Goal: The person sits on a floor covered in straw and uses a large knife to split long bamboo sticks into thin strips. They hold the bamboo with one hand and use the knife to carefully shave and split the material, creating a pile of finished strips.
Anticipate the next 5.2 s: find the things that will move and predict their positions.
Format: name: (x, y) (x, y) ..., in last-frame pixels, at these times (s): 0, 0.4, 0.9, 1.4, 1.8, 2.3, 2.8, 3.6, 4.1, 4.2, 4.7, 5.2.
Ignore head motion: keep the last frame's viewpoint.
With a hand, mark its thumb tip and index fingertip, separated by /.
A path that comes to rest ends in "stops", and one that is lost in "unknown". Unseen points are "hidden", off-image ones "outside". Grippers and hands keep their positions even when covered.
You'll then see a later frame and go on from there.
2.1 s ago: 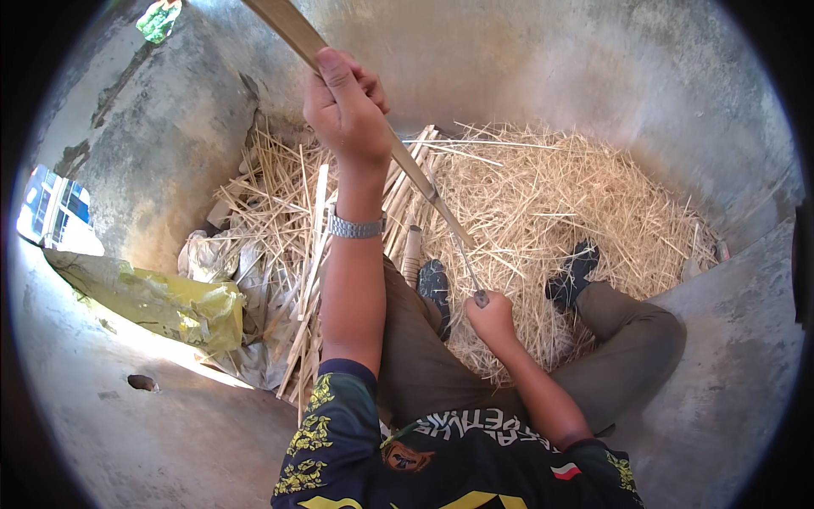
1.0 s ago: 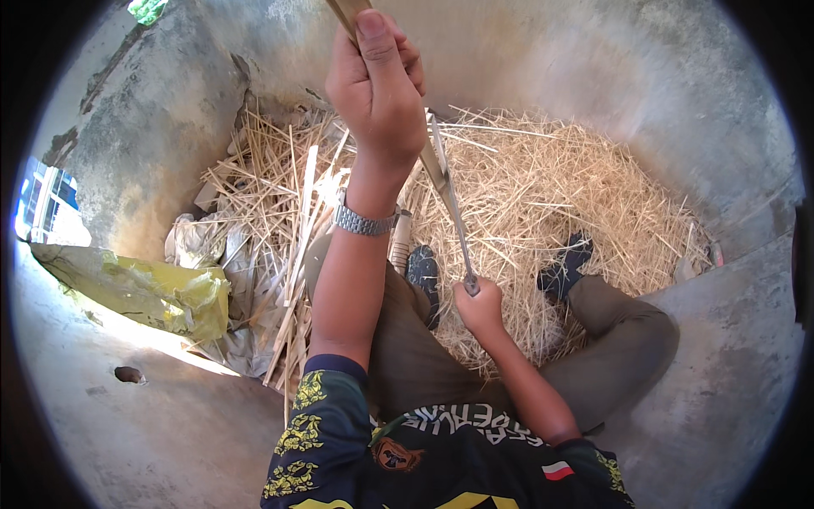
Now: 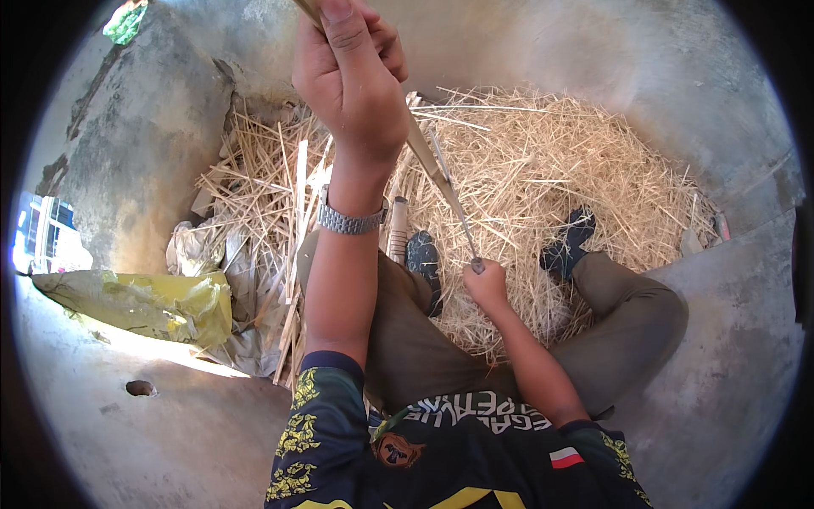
long flat bamboo strip: (415, 137) (424, 141) (382, 113) (379, 116) (376, 116) (392, 118) (383, 112) (410, 142) (409, 129) (403, 130) (408, 119) (386, 112)
large steel knife: (460, 216) (464, 223) (468, 239) (465, 243) (454, 212) (449, 213) (451, 218) (456, 210) (470, 230) (471, 213) (460, 242) (461, 245)
left hand: outside/(373, 17) outside/(390, 18) (289, 6)/(327, 22) (292, 4)/(332, 19) (290, 4)/(328, 23) (304, 1)/(341, 20) (291, 6)/(332, 25) (324, 3)/(365, 21) outside/(354, 28) (317, 0)/(335, 27) outside/(346, 26) (298, 3)/(318, 36)
right hand: (470, 272)/(471, 281) (473, 276)/(474, 282) (471, 280)/(475, 290) (453, 282)/(462, 289) (451, 271)/(457, 287) (453, 274)/(460, 288) (455, 273)/(461, 289) (461, 266)/(468, 281) (467, 275)/(470, 285) (461, 265)/(465, 278) (457, 277)/(461, 286) (454, 278)/(459, 289)

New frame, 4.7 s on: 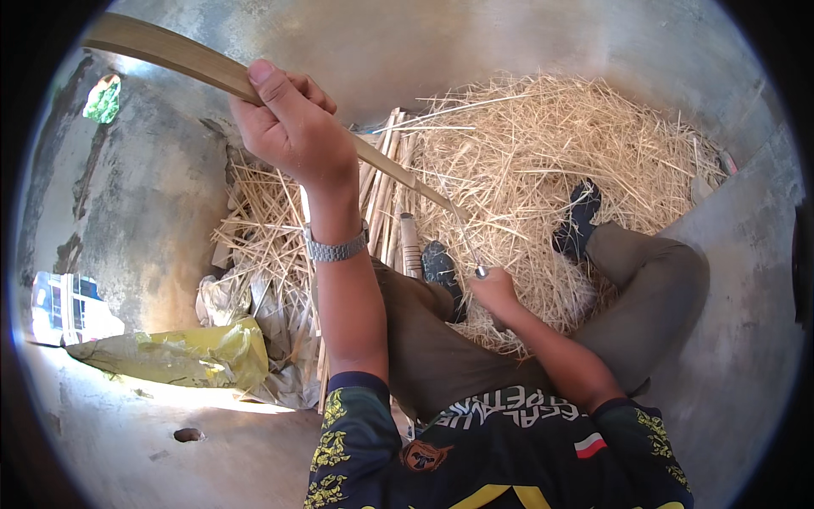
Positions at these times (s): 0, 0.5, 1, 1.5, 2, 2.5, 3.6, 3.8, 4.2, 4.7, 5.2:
long flat bamboo strip: (364, 150) (347, 147) (348, 151) (343, 149) (352, 148) (363, 142) (355, 142) (346, 144) (324, 151) (320, 152) (342, 146)
large steel knife: (469, 244) (471, 248) (454, 225) (461, 230) (473, 244) (476, 240) (433, 210) (431, 212) (440, 215) (430, 228) (432, 228)
left hand: (256, 64)/(285, 82) (239, 75)/(267, 97) (247, 76)/(270, 101) (238, 78)/(263, 103) (248, 68)/(277, 95) (266, 59)/(287, 89) (215, 79)/(274, 83) (199, 92)/(265, 91) (168, 141)/(238, 133) (164, 146)/(237, 138) (178, 118)/(260, 122)
right hand: (473, 280)/(479, 288) (470, 281)/(477, 291) (470, 277)/(477, 287) (475, 276)/(482, 286) (484, 280)/(488, 287) (483, 281)/(487, 290) (453, 272)/(462, 284) (454, 274)/(463, 286) (459, 276)/(467, 288) (455, 283)/(466, 293) (459, 278)/(466, 289)

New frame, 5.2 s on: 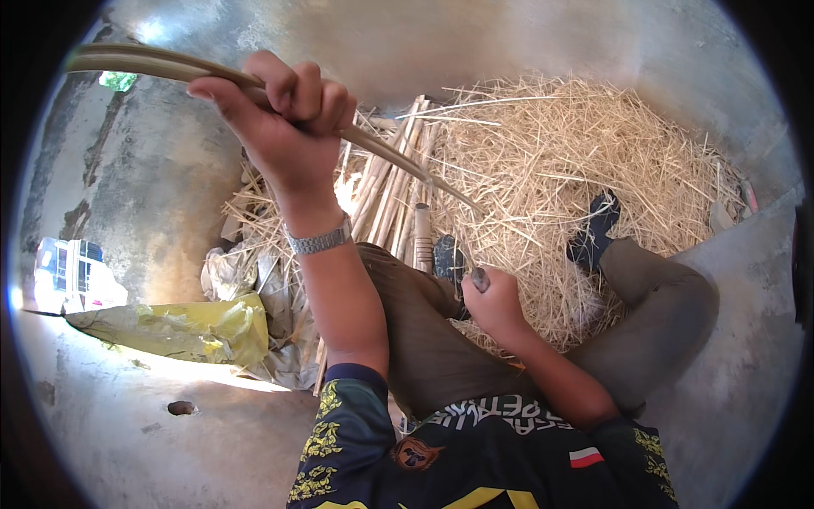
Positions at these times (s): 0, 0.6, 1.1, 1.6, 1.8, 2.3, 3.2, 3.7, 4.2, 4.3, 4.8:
long flat bamboo strip: (359, 137) (341, 135) (340, 134) (326, 135) (322, 139) (326, 133) (320, 134) (329, 138) (330, 140) (334, 142) (341, 140)
large steel knife: (445, 224) (454, 218) (447, 208) (464, 214) (465, 184) (482, 175) (465, 183) (475, 168) (456, 183) (462, 213) (469, 213)
left hand: (183, 99)/(272, 105) (180, 103)/(255, 110) (186, 101)/(260, 110) (189, 98)/(266, 108) (185, 106)/(257, 111) (196, 93)/(275, 101) (191, 94)/(258, 96) (201, 84)/(263, 87) stops
right hand: (468, 278)/(474, 290) (475, 272)/(483, 287) (473, 273)/(482, 283) (487, 274)/(497, 286) (488, 263)/(496, 277) (490, 261)/(499, 276) (483, 266)/(491, 280) (489, 264)/(498, 277) (487, 267)/(499, 277) (490, 273)/(501, 282) (492, 267)/(500, 277)

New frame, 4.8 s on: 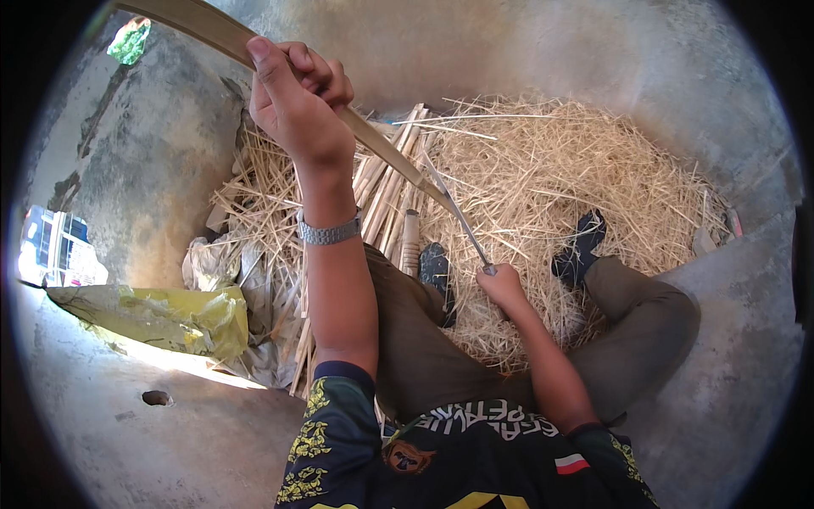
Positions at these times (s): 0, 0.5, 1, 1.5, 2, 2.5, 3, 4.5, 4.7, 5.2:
long flat bamboo strip: (363, 132) (372, 131) (371, 129) (387, 126) (374, 126) (371, 129) (370, 129) (374, 124) (399, 123) (483, 153)
large steel knife: (462, 221) (473, 235) (470, 239) (467, 234) (471, 245) (489, 260) (469, 235) (466, 233) (478, 217) (469, 204)
right hand: (481, 275)/(488, 286) (486, 280)/(491, 286) (479, 283)/(486, 289) (467, 292)/(471, 295) (471, 286)/(479, 284) (486, 293)/(494, 304) (474, 285)/(482, 298) (472, 283)/(478, 296) (475, 276)/(480, 287) (465, 269)/(472, 282)

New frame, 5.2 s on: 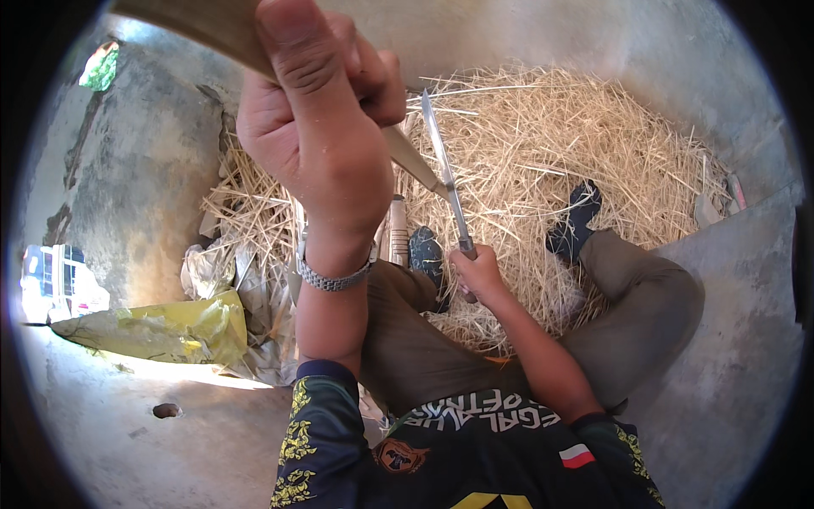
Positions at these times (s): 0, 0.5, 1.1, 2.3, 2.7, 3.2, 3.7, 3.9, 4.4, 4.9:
long flat bamboo strip: (396, 144) (410, 137) (307, 124) (250, 192) (241, 213) (249, 226) (254, 212) (257, 224) (229, 212) (236, 211)
large steel knife: (450, 186) (463, 221) (457, 230) (429, 200) (460, 197) (451, 211) (459, 215) (435, 223) (485, 210) (457, 200)
left hand: outside/(343, 59) outside/(339, 50) (171, 58)/(220, 75) (49, 251)/(80, 238) (46, 300)/(69, 286) (59, 325)/(79, 336) (64, 373)/(82, 372) (63, 350)/(81, 359) (59, 351)/(73, 319) (64, 380)/(71, 323)
right hand: (451, 254)/(459, 267) (466, 270)/(472, 281) (465, 273)/(471, 284) (466, 259)/(472, 265) (468, 257)/(473, 266) (468, 265)/(476, 274) (469, 267)/(476, 273) (461, 270)/(470, 274) (479, 256)/(483, 270) (472, 254)/(482, 263)

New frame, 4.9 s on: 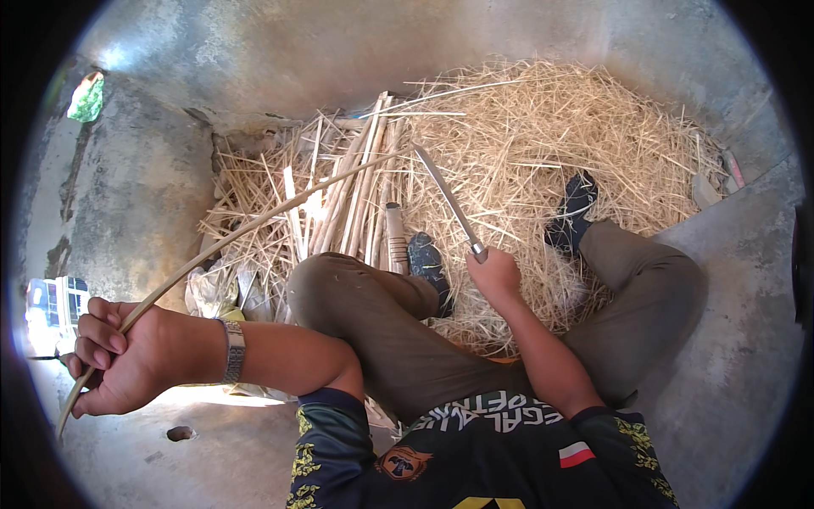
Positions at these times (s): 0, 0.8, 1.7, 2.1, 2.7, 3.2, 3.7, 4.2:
long flat bamboo strip: (229, 238) (224, 241) (226, 241) (227, 246) (238, 250) (227, 251) (230, 261) (253, 282)
large steel knife: (452, 204) (445, 210) (443, 211) (430, 216) (424, 221) (439, 214) (430, 214) (435, 209)
left hand: (78, 415)/(79, 361) (76, 424)/(83, 375) (72, 418)/(86, 372) (72, 426)/(90, 389) (91, 465)/(111, 448) (80, 437)/(97, 415) (94, 465)/(119, 450) (111, 491)/(131, 482)

